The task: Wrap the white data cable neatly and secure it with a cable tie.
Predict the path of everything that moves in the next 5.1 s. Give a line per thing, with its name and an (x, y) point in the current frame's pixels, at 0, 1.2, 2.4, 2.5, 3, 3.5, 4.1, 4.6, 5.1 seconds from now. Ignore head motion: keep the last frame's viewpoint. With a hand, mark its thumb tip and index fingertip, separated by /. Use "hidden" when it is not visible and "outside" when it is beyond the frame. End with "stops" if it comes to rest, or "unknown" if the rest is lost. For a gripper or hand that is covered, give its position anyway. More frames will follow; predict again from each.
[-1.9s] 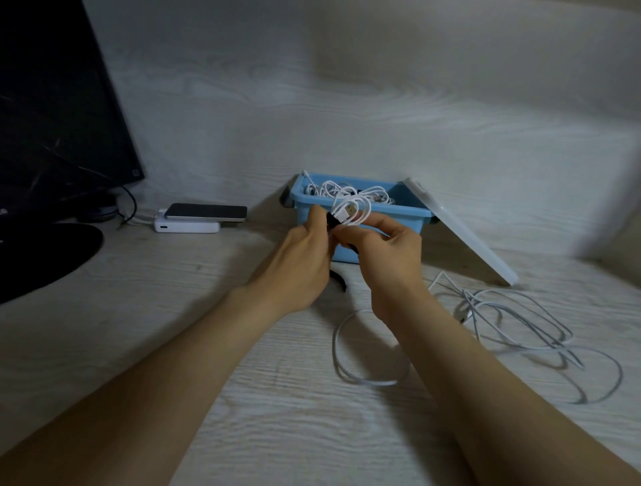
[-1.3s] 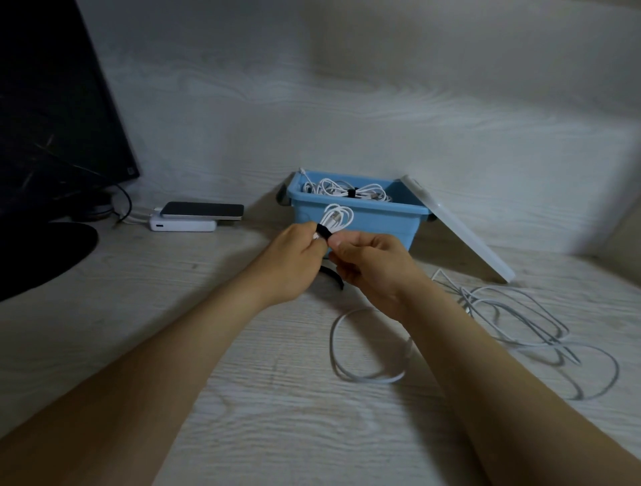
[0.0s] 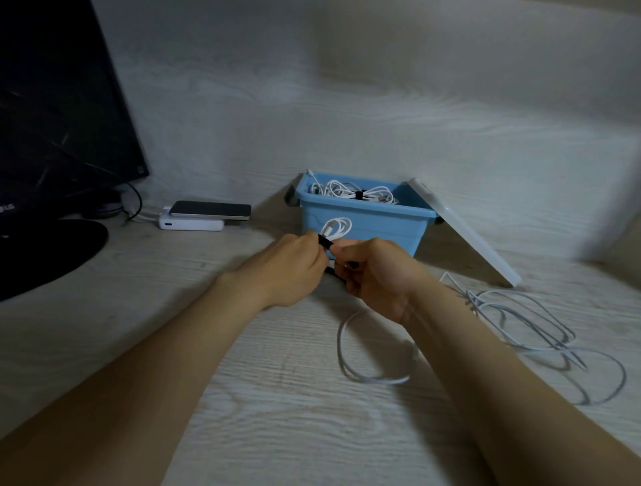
coiled white cable with black tie: (330, 234) (351, 218) (359, 215) (365, 217) (360, 212) (358, 215) (376, 204) (330, 148) (322, 174)
left hand: (319, 250)/(310, 267) (336, 221)/(330, 229) (363, 235)/(345, 229) (357, 234)/(338, 229) (341, 217)/(343, 230) (346, 235)/(354, 235) (324, 245)/(329, 242) (310, 263)/(312, 267) (318, 259)/(319, 265)
right hand: (334, 259)/(329, 252) (349, 235)/(346, 236) (353, 221)/(351, 231) (359, 220)/(359, 236) (356, 217)/(348, 228) (353, 226)/(354, 233) (379, 210)/(360, 210) (324, 163)/(325, 159) (301, 174)/(319, 201)

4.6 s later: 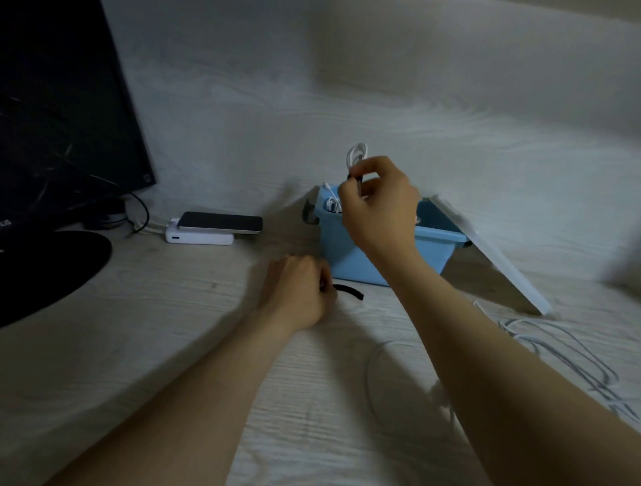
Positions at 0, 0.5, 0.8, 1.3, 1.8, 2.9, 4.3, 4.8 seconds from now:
coiled white cable with black tie: (356, 165) (345, 192) (340, 206) stops
long white USB data cable: (556, 356) (556, 356) (556, 356) (481, 327) (402, 277) (396, 313) outside outside
left hand: (328, 286)/(331, 290) (338, 283)/(338, 289) (400, 311)/(383, 312) (370, 263)/(371, 273) (372, 226)/(367, 238) (364, 241)/(377, 251) (235, 216)/(294, 230) (286, 282)/(347, 276)
right hand: (350, 183)/(351, 178) (322, 192)/(339, 219) (369, 219)/(364, 219) (448, 279)/(424, 284) (399, 286)/(399, 306) (483, 288)/(464, 258) outside/(331, 397) (428, 418)/(402, 339)

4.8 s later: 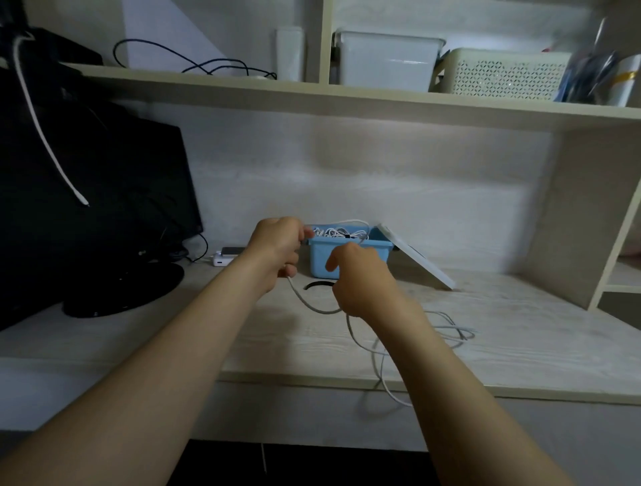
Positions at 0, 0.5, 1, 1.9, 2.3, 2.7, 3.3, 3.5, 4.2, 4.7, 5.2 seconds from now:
long white USB data cable: (349, 319) (348, 306) (335, 283) (312, 262) (309, 267) (327, 265) (325, 282) (328, 273) (312, 284) (325, 261) (310, 270)
left hand: (295, 240)/(312, 238) (320, 241)/(324, 239) (320, 215)/(322, 223) (315, 230)/(315, 240) (300, 210)/(331, 259) (306, 255)/(318, 249) (329, 251)/(324, 264) (333, 236)/(329, 246) (322, 273)/(333, 284) (325, 235)/(321, 246) (306, 234)/(313, 241)
right hand: (342, 280)/(335, 262) (333, 232)/(326, 207) (338, 234)/(334, 228) (329, 250)/(331, 236) (303, 277)/(305, 273) (338, 250)/(329, 265) (342, 237)/(329, 258) (347, 253)/(324, 271) (320, 265)/(323, 278) (349, 248)/(341, 265) (311, 314)/(306, 327)

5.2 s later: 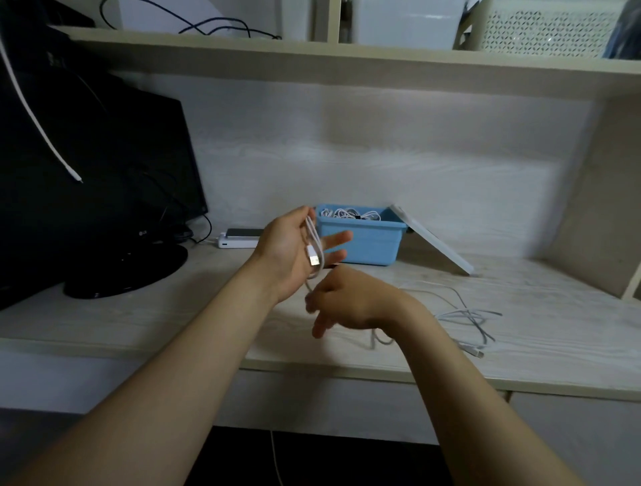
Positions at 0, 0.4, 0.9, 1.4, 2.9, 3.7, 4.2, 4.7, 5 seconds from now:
long white USB data cable: (314, 251) (293, 246) (313, 266) (334, 277) (314, 265) (315, 251) (333, 271) (347, 274) (340, 254)
left hand: (312, 212)/(319, 218) (290, 213)/(298, 219) (321, 249)/(332, 266) (330, 238)/(328, 254) (323, 231)/(340, 260) (321, 221)/(328, 223) (337, 246)/(342, 283) (351, 238)/(336, 254) (348, 214)/(355, 236)
right hand: (316, 299)/(311, 312) (339, 316)/(323, 317) (341, 231)/(337, 221) (356, 225)/(352, 249) (347, 210)/(349, 209) (327, 326)/(324, 339) (348, 252)/(351, 265) (391, 213)/(347, 259) (352, 269)/(335, 274)

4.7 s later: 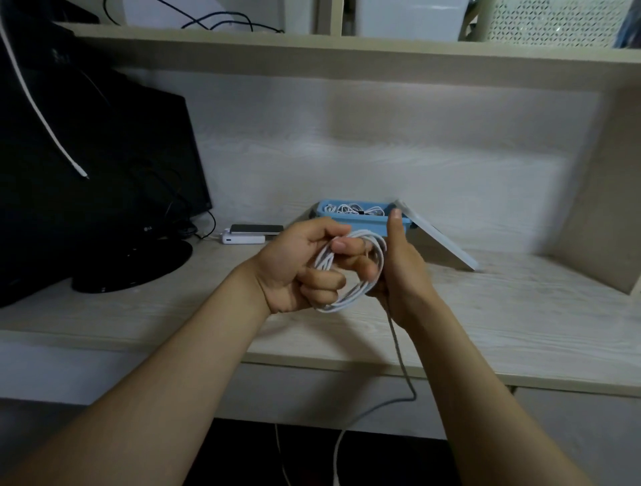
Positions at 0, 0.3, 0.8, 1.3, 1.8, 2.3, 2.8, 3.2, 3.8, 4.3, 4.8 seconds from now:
long white USB data cable: (350, 269) (343, 249) (298, 239) (327, 275) (337, 256) (339, 261) (340, 250) (330, 222) (324, 222) (334, 236) (342, 259)
left hand: (353, 232)/(338, 248) (351, 208)/(357, 230) (331, 243)/(321, 234) (333, 245)/(319, 271) (335, 215)/(336, 239) (353, 245)/(373, 245) (347, 253)/(355, 234) (331, 204)/(334, 202) (332, 213)/(325, 212) (348, 234)/(361, 229) (351, 274)/(361, 261)
right hand: (394, 207)/(350, 253) (355, 263)/(338, 269) (331, 294)/(321, 298) (349, 240)/(348, 237) (350, 227)/(342, 235) (367, 222)/(361, 226) (363, 227)/(348, 234) (348, 230)/(354, 230) (332, 245)/(331, 247) (330, 232)/(349, 223) (341, 227)/(353, 248)

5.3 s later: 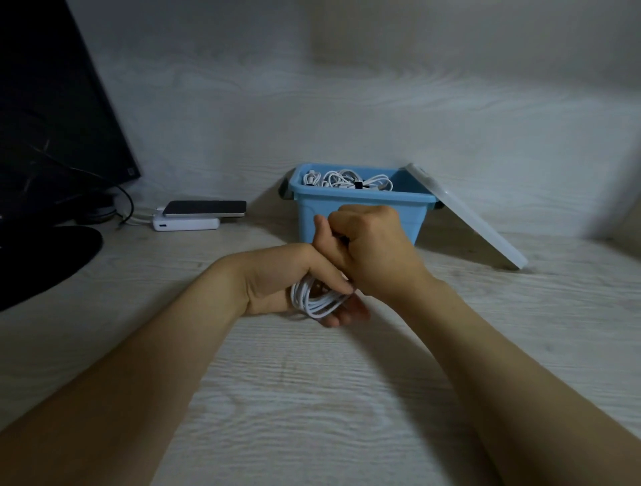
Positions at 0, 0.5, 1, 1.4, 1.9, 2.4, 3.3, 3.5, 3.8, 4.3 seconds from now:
long white USB data cable: (320, 290) (323, 242) (294, 223) (300, 226) (322, 220) (325, 218) (315, 220) (304, 219) (325, 223) (336, 228)
black velcro cable tie: (319, 273) (319, 273) (311, 263) (346, 206) (292, 227) (308, 239) (314, 255) (314, 241) (305, 252) (312, 225)
left hand: (350, 294)/(366, 306) (334, 266)/(334, 269) (288, 254)/(300, 246) (297, 251)/(303, 251) (321, 241)/(327, 236) (318, 241)/(315, 245) (305, 244)/(295, 250) (302, 241)/(292, 256) (315, 253)/(303, 248) (318, 245)/(311, 238)
right hand: (320, 211)/(343, 244) (369, 194)/(342, 219) (326, 264)/(324, 268) (354, 223)/(357, 214) (305, 234)/(314, 248) (309, 230)/(313, 254) (315, 242)/(309, 258) (319, 241)/(314, 255) (302, 233)/(308, 264) (316, 224)/(319, 263)

